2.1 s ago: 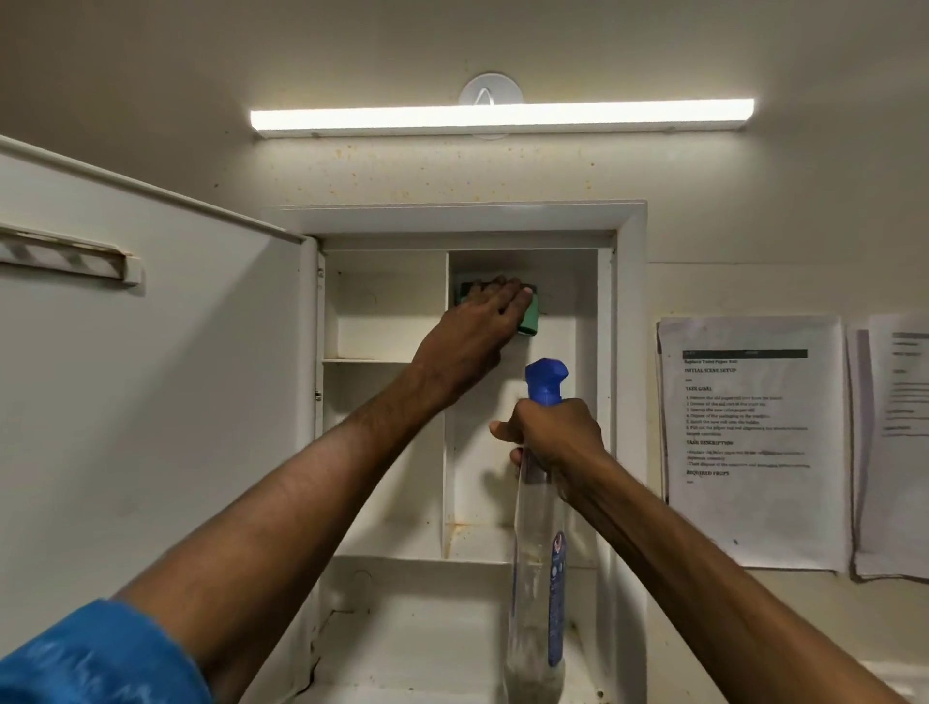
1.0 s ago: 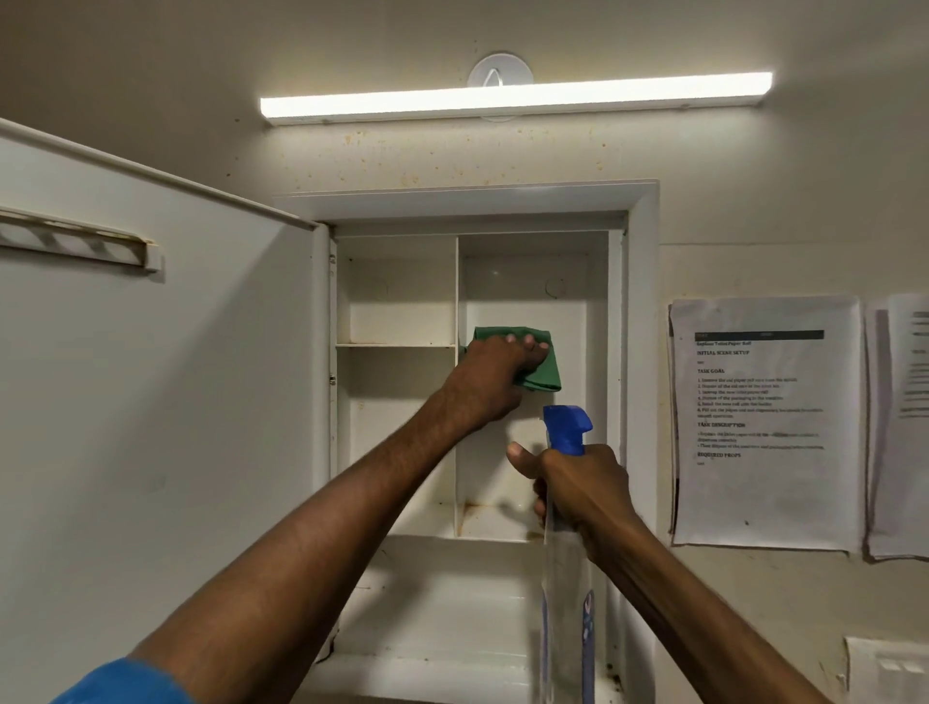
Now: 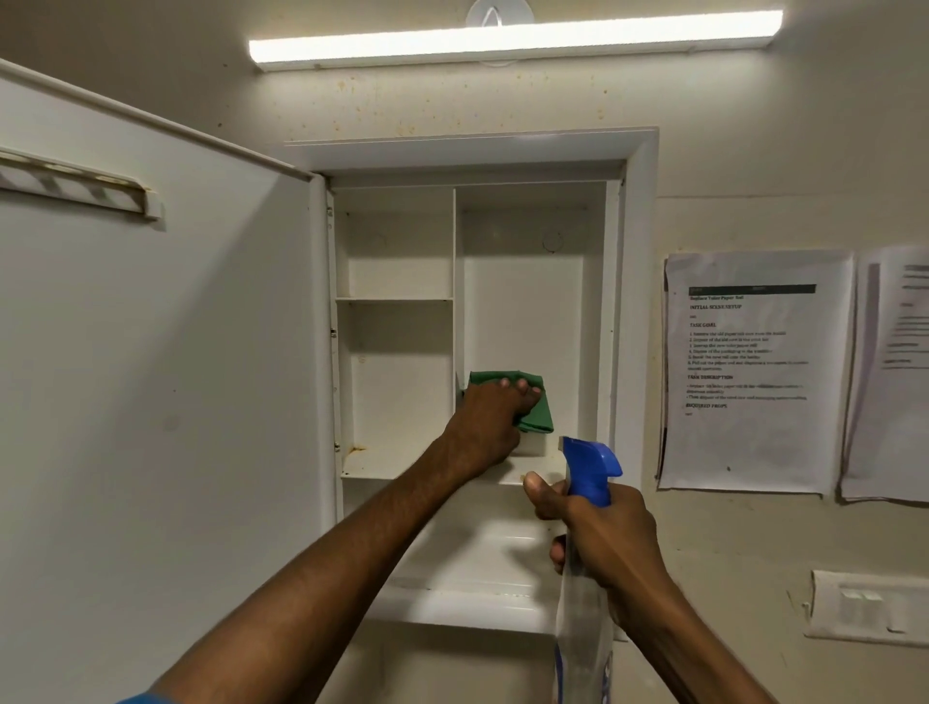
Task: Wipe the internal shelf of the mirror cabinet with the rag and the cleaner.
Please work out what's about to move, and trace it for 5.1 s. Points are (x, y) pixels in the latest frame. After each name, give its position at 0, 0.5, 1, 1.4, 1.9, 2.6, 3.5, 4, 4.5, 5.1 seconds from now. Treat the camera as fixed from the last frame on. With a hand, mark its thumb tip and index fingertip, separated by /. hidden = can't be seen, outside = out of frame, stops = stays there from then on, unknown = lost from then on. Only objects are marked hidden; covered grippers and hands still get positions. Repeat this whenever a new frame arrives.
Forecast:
green rag: (514, 399) (529, 456) (501, 445) (502, 455) (545, 439) (565, 453) (535, 464) (521, 469) (535, 405) (508, 445)
clear spray bottle with blue nozzle: (584, 598) (595, 624) (587, 625) (534, 619) (603, 650) (613, 678) (591, 663) (600, 676) (604, 659) (514, 615)
left hand: (508, 416)/(539, 375) (523, 456)/(522, 439) (513, 433)/(502, 418) (512, 450)/(502, 439) (547, 436)/(527, 430) (567, 469)/(558, 463) (528, 467)/(542, 464) (504, 459)/(508, 456) (516, 402)/(518, 394) (496, 433)/(495, 426)
right hand: (529, 478)/(549, 496) (536, 503)/(556, 518) (513, 513)/(538, 524) (473, 515)/(503, 527) (533, 539)/(559, 571) (547, 553)/(572, 579) (534, 539)/(558, 567) (540, 549)/(560, 573) (528, 539)/(548, 559) (449, 502)/(478, 516)

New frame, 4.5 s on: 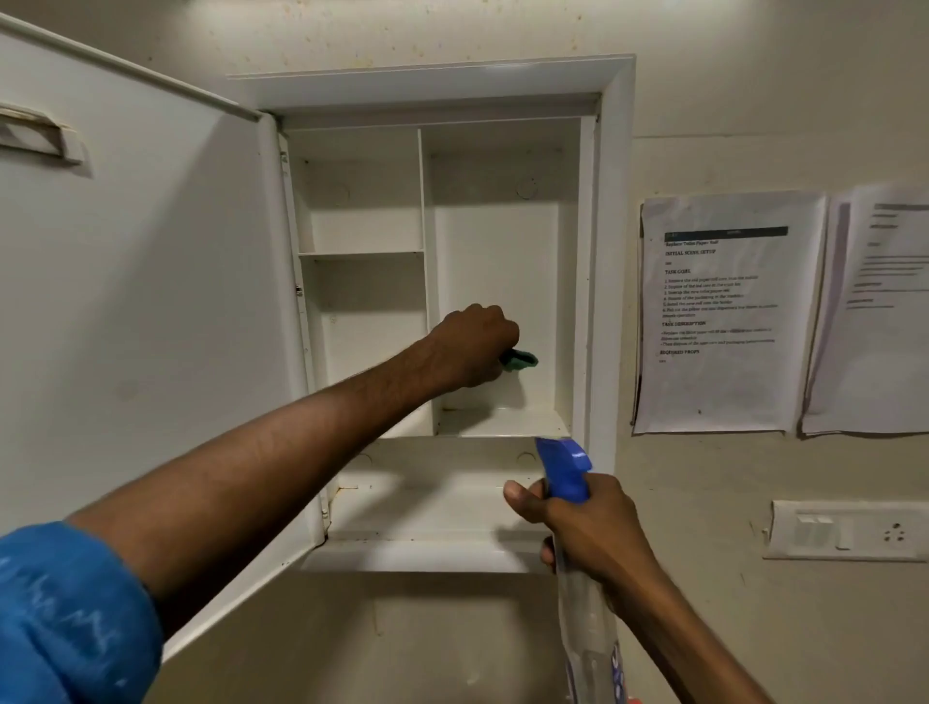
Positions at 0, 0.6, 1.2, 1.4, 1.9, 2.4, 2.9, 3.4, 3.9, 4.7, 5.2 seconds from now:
green rag: (512, 359) (487, 399) (474, 394) (474, 397) (464, 408) (409, 474) (328, 486) (342, 456) (355, 456) (419, 457) (467, 456)
clear spray bottle with blue nozzle: (581, 591) (496, 558) (583, 610) (609, 620) (595, 629) (579, 615) (463, 616) (444, 582) (473, 580) (539, 581) (570, 592)
left hand: (493, 356)/(495, 348) (475, 388)/(473, 381) (485, 409)/(478, 397) (474, 403)/(478, 399) (456, 425)/(460, 430) (390, 512)/(405, 464) (325, 484)/(336, 488) (353, 489)/(361, 469) (386, 473)/(380, 461) (455, 459)/(442, 446) (500, 464)/(493, 450)
right hand: (507, 487)/(527, 505) (429, 456)/(458, 468) (507, 522)/(539, 545) (535, 527)/(556, 549) (523, 535)/(538, 548) (507, 534)/(534, 545) (398, 544)/(418, 550) (410, 525)/(412, 533) (427, 520)/(440, 532) (489, 499)/(508, 530) (521, 502)/(536, 533)

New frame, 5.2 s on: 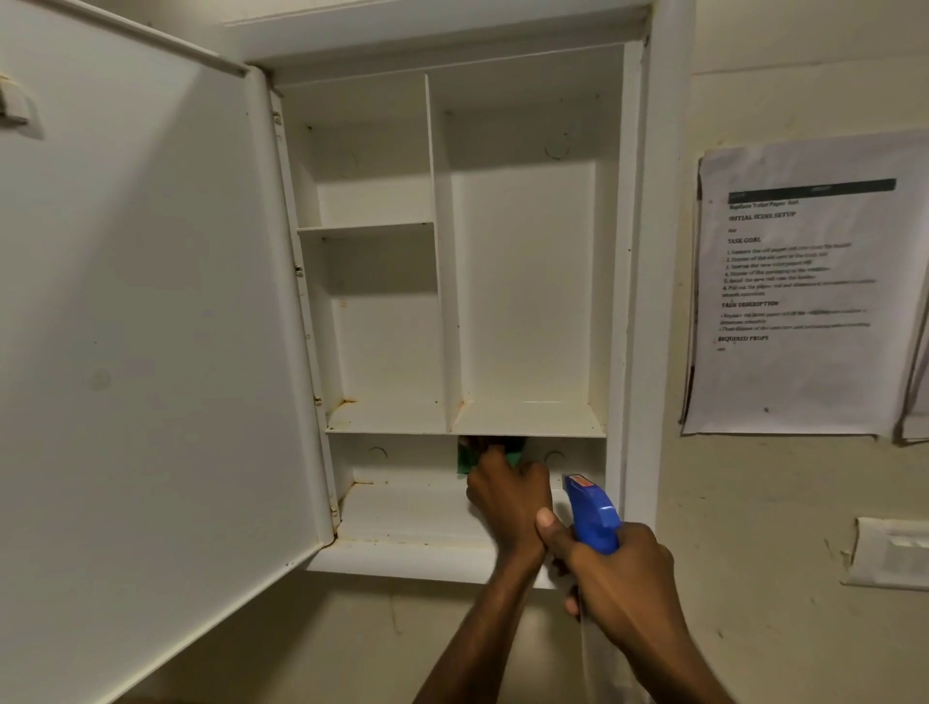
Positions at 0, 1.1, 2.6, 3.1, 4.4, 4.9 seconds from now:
green rag: (488, 454) (572, 466) (575, 495) (569, 524) (482, 500) (398, 500)
clear spray bottle with blue nozzle: (602, 621) (614, 667) outside outside (467, 649) (459, 665)
left hand: (526, 464)/(518, 448) (543, 485)/(560, 478) (572, 508)/(569, 499) (547, 522)/(590, 504) (444, 488)/(455, 483) (386, 497)/(388, 482)
right hand: (546, 511)/(564, 547) (556, 556)/(583, 590) (558, 613)/(584, 668) (544, 619)/(570, 662) (430, 541)/(442, 592) (418, 552)/(427, 606)

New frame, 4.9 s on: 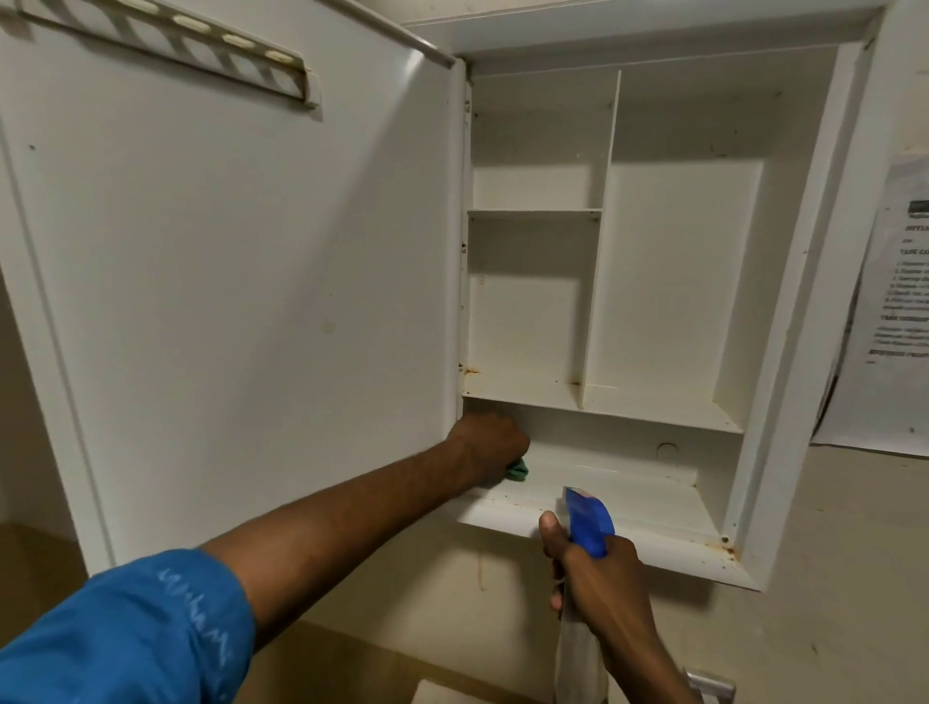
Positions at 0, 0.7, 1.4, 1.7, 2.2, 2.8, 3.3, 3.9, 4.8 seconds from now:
green rag: (511, 467) (505, 468) (670, 494) (696, 491) (667, 466) (687, 475) (680, 483) (675, 468) (714, 496)
clear spray bottle with blue nozzle: (582, 617) (627, 640) outside outside outside outside outside outside outside
left hand: (501, 463)/(502, 450) (543, 461)/(529, 452) (709, 497)/(699, 499) (709, 505)/(698, 527) (687, 472)/(686, 455) (700, 494)/(687, 462) (685, 503)/(688, 463) (661, 485)/(662, 452) (703, 516)/(713, 477)
right hand: (545, 513)/(549, 562) (575, 527)/(582, 570) (728, 573)/(733, 622) (724, 596)/(746, 620) (739, 609)/(773, 635) (759, 630)/(782, 650) (717, 602)/(739, 631) (721, 589)/(750, 618) (709, 605)/(742, 639)

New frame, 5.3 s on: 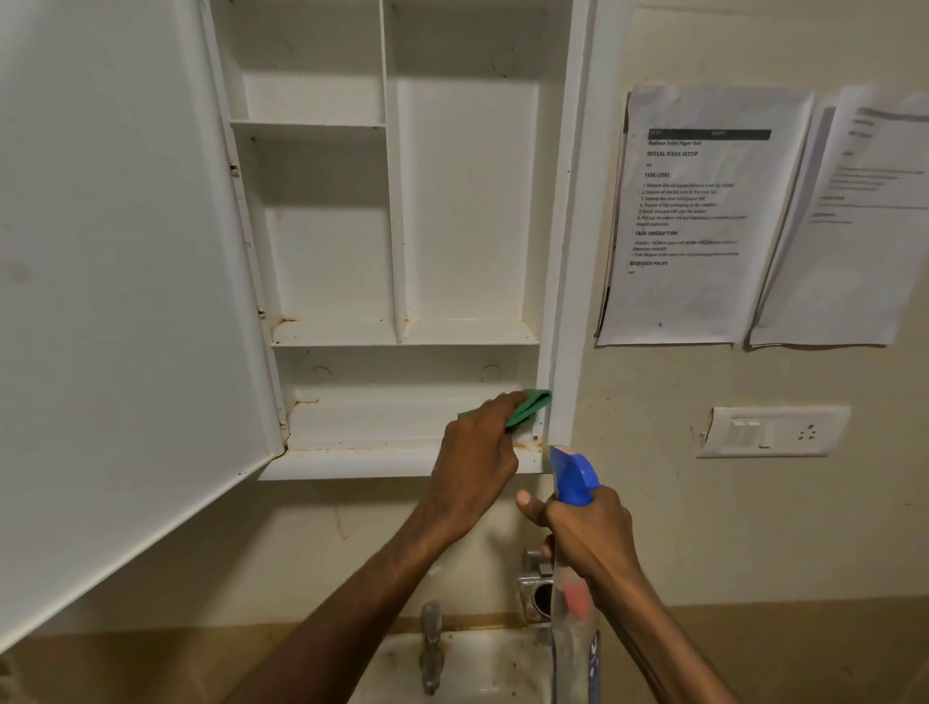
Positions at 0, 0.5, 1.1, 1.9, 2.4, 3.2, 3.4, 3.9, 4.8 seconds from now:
green rag: (520, 411) (509, 441) (502, 453) (427, 460) (345, 462) (286, 477) (313, 470) (415, 459) (541, 439)
clear spray bottle with blue nozzle: (575, 579) (586, 594) (595, 579) (549, 573) (485, 563) (419, 565) (451, 565) (519, 569) (608, 592)
left hand: (501, 428)/(520, 385) (520, 482)/(536, 433) (521, 504)/(543, 463) (438, 520)/(454, 462) (355, 515)/(373, 459) (311, 494)/(299, 457) (345, 466)/(329, 429) (446, 465)/(419, 423) (542, 456)/(535, 436)
right hand: (520, 498)/(546, 518) (536, 524)/(558, 529) (553, 526)/(566, 518) (501, 512)/(519, 501) (431, 510)/(448, 513) (353, 513)/(374, 506) (383, 504)/(409, 502) (453, 505)/(483, 488) (553, 528)/(570, 513)

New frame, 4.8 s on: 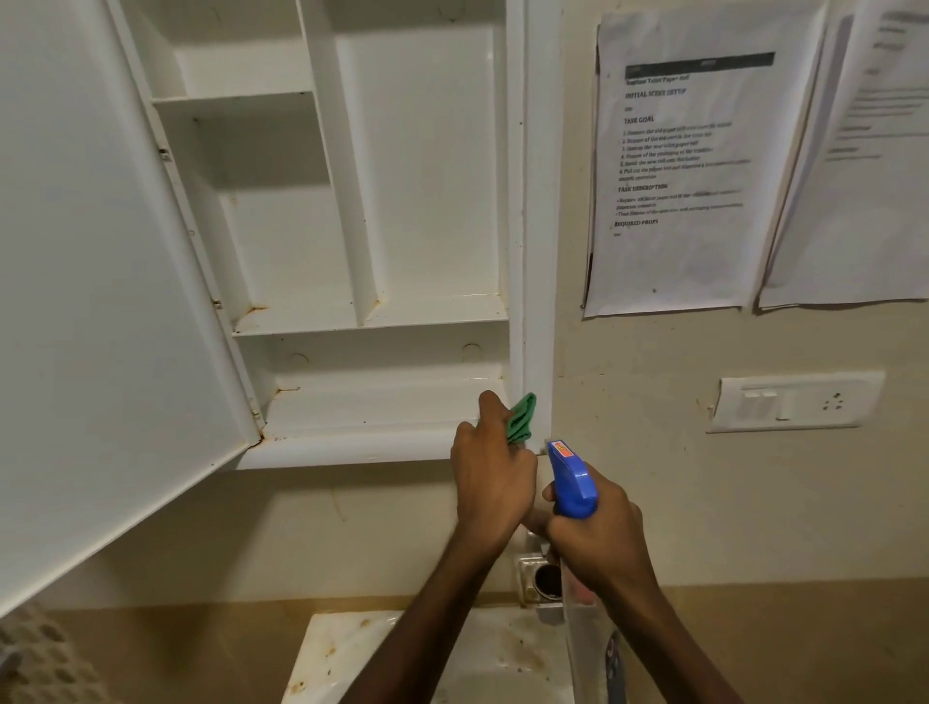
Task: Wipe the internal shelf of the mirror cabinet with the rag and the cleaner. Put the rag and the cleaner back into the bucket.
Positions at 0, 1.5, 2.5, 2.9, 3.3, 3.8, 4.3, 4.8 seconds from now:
green rag: (515, 421) outside hidden outside outside outside outside outside
clear spray bottle with blue nozzle: (586, 581) outside outside outside outside outside outside outside
left hand: (516, 439)/(509, 418) outside outside outside outside outside outside outside
right hand: (530, 514)/(549, 497) outside outside outside outside outside outside outside

